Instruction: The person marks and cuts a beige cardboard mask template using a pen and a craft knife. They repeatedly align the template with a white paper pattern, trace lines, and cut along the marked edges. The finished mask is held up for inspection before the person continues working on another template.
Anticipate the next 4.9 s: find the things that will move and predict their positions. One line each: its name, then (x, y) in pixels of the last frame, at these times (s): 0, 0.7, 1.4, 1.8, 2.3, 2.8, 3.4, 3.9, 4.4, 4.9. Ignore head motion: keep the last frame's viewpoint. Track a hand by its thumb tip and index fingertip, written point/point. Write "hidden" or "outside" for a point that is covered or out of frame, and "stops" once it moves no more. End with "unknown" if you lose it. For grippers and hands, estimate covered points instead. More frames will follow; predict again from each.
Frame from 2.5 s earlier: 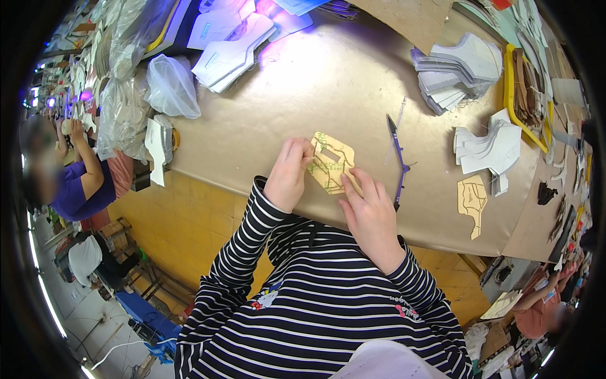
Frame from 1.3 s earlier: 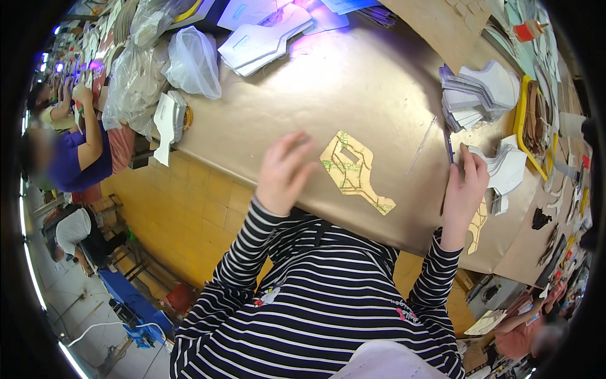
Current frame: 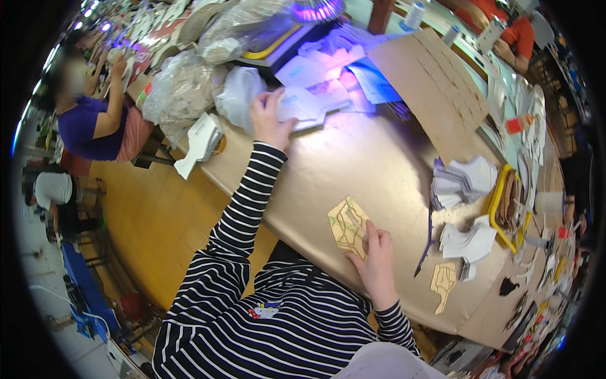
beige slotted template with green print: (350, 227) (363, 236) (352, 182) (351, 182) (351, 181) (350, 180) (352, 179) (328, 216) (340, 241) (335, 203)
purple craft knife: (427, 243) (427, 243) (427, 243) (427, 243) (427, 243) (427, 243) (431, 222) (432, 227) (382, 262) (377, 248)
thin translucent pen: hidden (403, 248) (397, 216) (394, 200) (394, 203) (396, 195) (406, 214) stops
white pattern piece: (308, 104) (351, 176) (351, 162) (342, 171) (341, 170) (341, 168) (352, 173) stops
left hand: (290, 116)/(280, 91) (327, 162)/(329, 151) (332, 199)/(336, 182) (332, 199)/(334, 181) (332, 200)/(334, 182) (334, 195)/(331, 181) (331, 179)/(327, 161) (332, 188)/(335, 173) (349, 227)/(362, 207) (363, 217)/(365, 201)
right hand: (356, 250)/(368, 225) (390, 254)/(393, 247) (385, 208)/(389, 186) (385, 206)/(392, 185) (384, 204)/(392, 184) (387, 202)/(396, 186) (424, 219)/(432, 209) (432, 226)/(437, 215) (376, 238)/(370, 218) (379, 222)/(375, 201)

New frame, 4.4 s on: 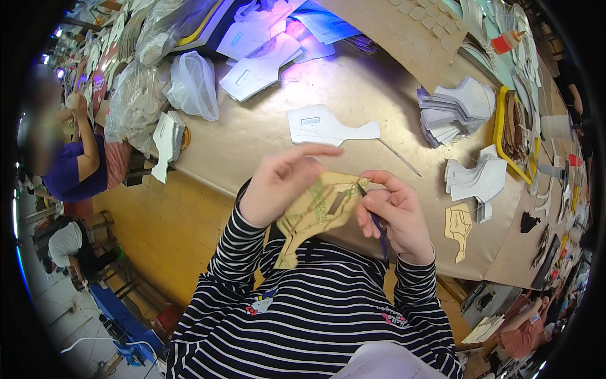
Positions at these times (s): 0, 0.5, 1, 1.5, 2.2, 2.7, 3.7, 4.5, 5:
beige slotted template with green print: (320, 208) (305, 165) (319, 184) (338, 231) (345, 236) (342, 239) (338, 239) (338, 240) (343, 238)
purple craft knife: (377, 222) (366, 207) (371, 210) hidden hidden hidden hidden hidden hidden
left hand: (326, 190)/(338, 162) (344, 174)/(343, 154) (343, 177)/(342, 158) (340, 201)/(347, 167) (335, 209)/(345, 172) (338, 211)/(347, 176) (332, 210)/(342, 181) (331, 209)/(341, 182) (335, 209)/(345, 179)
right hand: (364, 194)/(354, 173) (363, 176)/(354, 152) (359, 181)/(356, 146) (369, 194)/(361, 149) (365, 195)/(365, 155) (367, 203)/(363, 159) (364, 208)/(358, 166) (364, 209)/(356, 168) (364, 201)/(365, 162)

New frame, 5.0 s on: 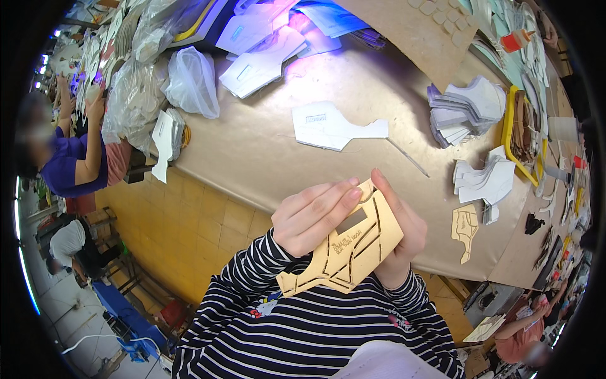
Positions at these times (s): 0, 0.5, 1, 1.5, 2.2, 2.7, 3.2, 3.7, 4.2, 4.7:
beige slotted template with green print: (350, 244) (346, 246) (351, 248) (352, 240) (361, 253) (360, 252) (368, 263) (362, 259) (367, 260) (358, 263)
left hand: (342, 213)/(353, 184) (339, 218)/(352, 188) (339, 213)/(351, 190) (350, 212)/(359, 174) (361, 222)/(367, 185) (355, 224)/(361, 183) (359, 224)/(368, 193) (356, 226)/(362, 189) (356, 218)/(366, 191) (342, 226)/(355, 195)
right hand: (372, 206)/(374, 166) (375, 213)/(370, 172) (371, 213)/(370, 171) (375, 221)/(379, 165) (367, 226)/(379, 163) (368, 216)/(386, 162) (359, 219)/(380, 177) (377, 224)/(386, 173) (361, 225)/(379, 178) (372, 226)/(371, 175)

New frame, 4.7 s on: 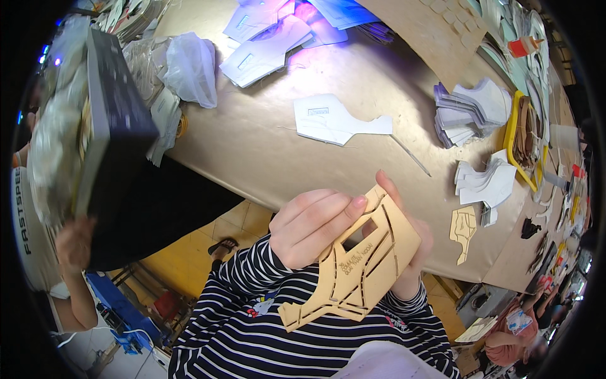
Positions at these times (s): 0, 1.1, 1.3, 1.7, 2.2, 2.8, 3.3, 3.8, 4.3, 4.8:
beige slotted template with green print: (360, 263) (310, 128) (310, 122) (312, 110) (337, 127) (341, 121) (336, 115) (340, 127) stops
purple craft knife: hidden (424, 183) (447, 209) stops
thin translucent pen: (411, 155) (411, 155) (406, 144) (445, 135) (399, 141) (391, 111) (387, 97) (388, 119) (389, 112) (389, 112)
left hand: (344, 224)/(359, 193) (336, 146)/(338, 145) (335, 140)/(335, 134) (294, 124)/(291, 113) (324, 127)/(324, 110) (316, 149)/(319, 112) (315, 147)/(318, 115) (318, 147)/(319, 126) stops
right hand: (374, 225)/(376, 174) (430, 170)/(436, 153) (415, 150)/(418, 145) (449, 148)/(450, 136) (403, 151)/(406, 138) (384, 142)/(392, 130) (389, 137)/(386, 118) (385, 146)/(390, 135) (385, 141)/(391, 128) (387, 141)/(390, 130)

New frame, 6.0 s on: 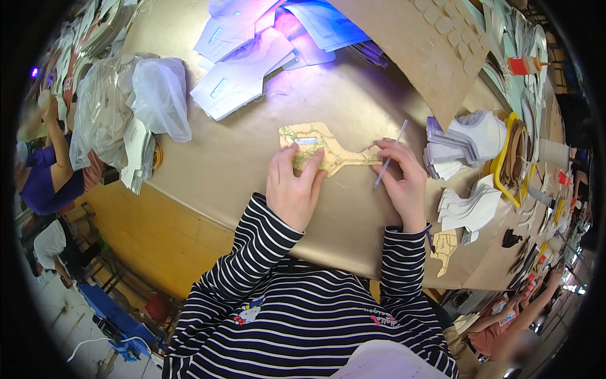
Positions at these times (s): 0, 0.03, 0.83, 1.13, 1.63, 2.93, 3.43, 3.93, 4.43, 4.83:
beige slotted template with green print: (322, 150) (322, 150) (331, 144) (327, 138) (306, 134) (307, 133) (323, 139) (324, 140) (309, 133) (306, 138)
thin translucent pen: (390, 154) (390, 155) (427, 168) (362, 129) (326, 129) (334, 132) (354, 130) (360, 139) (344, 135) (317, 135)
left hand: (318, 172)/(318, 149) (318, 173)/(318, 150) (335, 170)/(326, 146) (338, 169)/(327, 144) (336, 172)/(327, 146) (336, 173)/(328, 148) (338, 172)/(328, 146) (335, 171)/(331, 143) (334, 172)/(332, 147) (337, 178)/(330, 149)
right hand: (375, 167)/(381, 152) (376, 167)/(381, 153) (412, 162)/(456, 133) (339, 134)/(337, 122) (310, 136)/(307, 127) (319, 134)/(315, 126) (335, 133)/(331, 126) (345, 137)/(342, 133) (326, 138)/(321, 133) (306, 140)/(301, 132)

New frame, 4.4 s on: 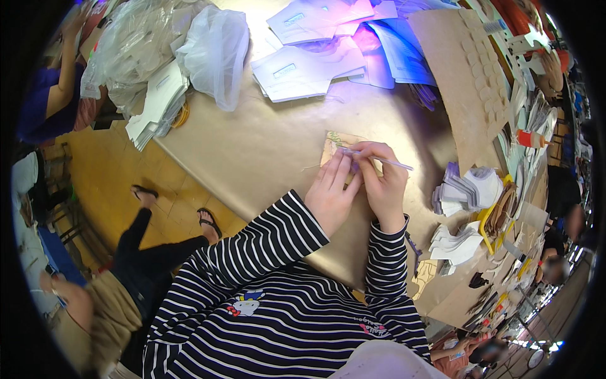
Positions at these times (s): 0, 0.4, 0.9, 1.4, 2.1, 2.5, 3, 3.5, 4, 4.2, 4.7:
beige slotted template with green print: (339, 146) (335, 150) (354, 157) stops
thin translucent pen: (381, 159) (357, 152) (415, 161) (365, 173) (409, 179) (387, 171) (391, 186) (382, 192) (376, 187) (385, 182) (372, 187)
left hand: (351, 188)/(358, 165) (352, 195)/(355, 167) (347, 185)/(359, 158) (321, 158)/(347, 131) (332, 174)/(346, 159) (342, 175)/(352, 158) (341, 176)/(352, 159) (342, 180)/(353, 161) stops
right hand: (362, 156)/(361, 151) (344, 153)/(344, 145) (390, 155)/(400, 149) (345, 169)/(346, 166) (389, 172)/(399, 169) (369, 165)/(372, 160) (375, 179)/(377, 175) (372, 185)/(371, 182) (363, 185)/(361, 182) (371, 182)/(370, 178) (364, 187)/(363, 181)

